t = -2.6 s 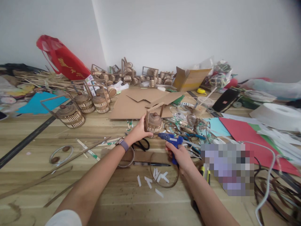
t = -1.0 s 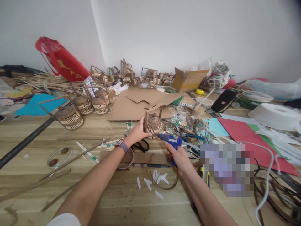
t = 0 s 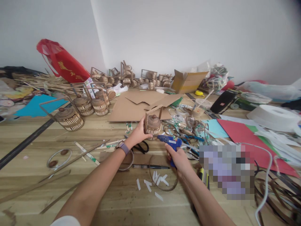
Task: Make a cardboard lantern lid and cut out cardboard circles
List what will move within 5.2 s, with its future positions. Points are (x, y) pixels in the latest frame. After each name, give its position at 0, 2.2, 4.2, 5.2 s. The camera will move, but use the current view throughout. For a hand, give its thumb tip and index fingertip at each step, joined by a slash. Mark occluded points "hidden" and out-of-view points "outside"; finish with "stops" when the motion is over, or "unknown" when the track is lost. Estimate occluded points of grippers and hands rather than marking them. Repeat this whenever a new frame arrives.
blue hot glue gun: (173, 144) (172, 150) (170, 152) (170, 152)
left hand: (152, 136)/(146, 115) (153, 135)/(145, 114) (148, 129)/(146, 124) (145, 129)/(143, 126)
right hand: (164, 143)/(169, 154) (171, 150)/(175, 159) (154, 118)/(152, 116) (156, 120)/(155, 115)

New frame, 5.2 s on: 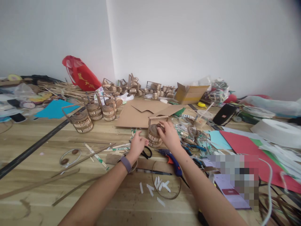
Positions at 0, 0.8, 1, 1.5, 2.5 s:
small cardboard and bamboo lantern with handle: (155, 135) (154, 134) (143, 123) (102, 121) (102, 121)
left hand: (149, 135)/(147, 132) (159, 115)/(157, 112) (143, 103)/(141, 106) (105, 103)/(103, 101) (102, 107)/(100, 104)
right hand: (159, 127)/(158, 123) (152, 184)/(147, 184) (150, 188)/(145, 189) (148, 191)/(142, 193) (146, 195)/(141, 196)

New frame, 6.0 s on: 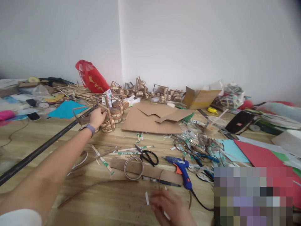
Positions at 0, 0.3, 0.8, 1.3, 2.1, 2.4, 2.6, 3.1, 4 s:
notched cardboard sheet with flap: (166, 112) (166, 112) hidden hidden (166, 97) (164, 114) (165, 125) (165, 127) (161, 138)
thin white tape ring: (134, 168) (134, 168) (134, 168) (138, 162) (137, 156) (137, 156) (137, 156) (137, 156) (138, 150)
black and clear pen: (161, 181) (161, 181) (161, 181) (161, 181) (161, 181) (161, 181) (161, 181) (150, 188) (138, 217)
narrow cardboard strip: (146, 171) (146, 171) (146, 171) (150, 169) (148, 163) stops
left hand: (107, 112)/(105, 109) (105, 116)/(104, 113) (128, 184)/(131, 168) (135, 174)/(135, 169) (133, 157)/(137, 154) (146, 184)/(146, 184) (149, 186)/(151, 185) (133, 190)/(139, 194) (141, 158)/(140, 157)
right hand: (155, 201)/(149, 202) (166, 130)/(165, 130) unknown

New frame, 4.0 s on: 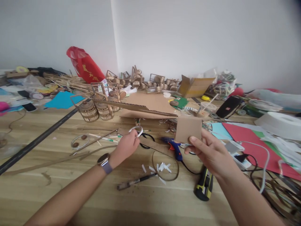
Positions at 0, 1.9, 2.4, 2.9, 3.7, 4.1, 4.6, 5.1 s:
notched cardboard sheet with flap: (155, 113) (156, 164) (159, 165) (159, 162) (161, 160) (161, 160) (160, 158) (162, 158)
thin white tape ring: (136, 132) hidden (131, 167) (131, 167) (137, 165) (138, 167) (146, 194) (146, 193)
black and clear pen: (137, 181) hidden (142, 180) (142, 184) (147, 184) (171, 170) (187, 156) (180, 165)
right hand: (189, 135)/(183, 131) (207, 204)/(200, 199) (214, 200)/(213, 202) (209, 191)/(220, 191) (163, 178)/(162, 182) (167, 157)/(160, 154) (192, 151)/(192, 145) (178, 158)/(175, 158)

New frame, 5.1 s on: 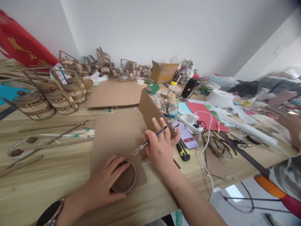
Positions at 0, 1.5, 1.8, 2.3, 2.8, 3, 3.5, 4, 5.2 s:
thin white tape ring: (123, 176) (132, 172) (131, 173) (131, 170) (130, 170) (129, 170) (130, 170) stops
black and clear pen: (150, 141) (153, 146) (171, 141) (162, 147) (153, 162) (151, 162) (149, 163) (153, 160) (153, 161)
left hand: (123, 193)/(130, 164) (131, 197)/(135, 154) (128, 195)/(133, 153) (126, 195)/(130, 153) (127, 189)/(130, 152) (126, 193)/(129, 152) (101, 142)/(102, 138) (134, 190)/(133, 152) (128, 188)/(131, 154)
right hand: (148, 135)/(146, 136) (146, 133)/(146, 135) (163, 124)/(160, 125) (149, 134)/(147, 136) (139, 162)/(144, 159) (140, 161)/(144, 159) (139, 167)/(143, 158) (143, 159)/(147, 155) (143, 156)/(146, 157)

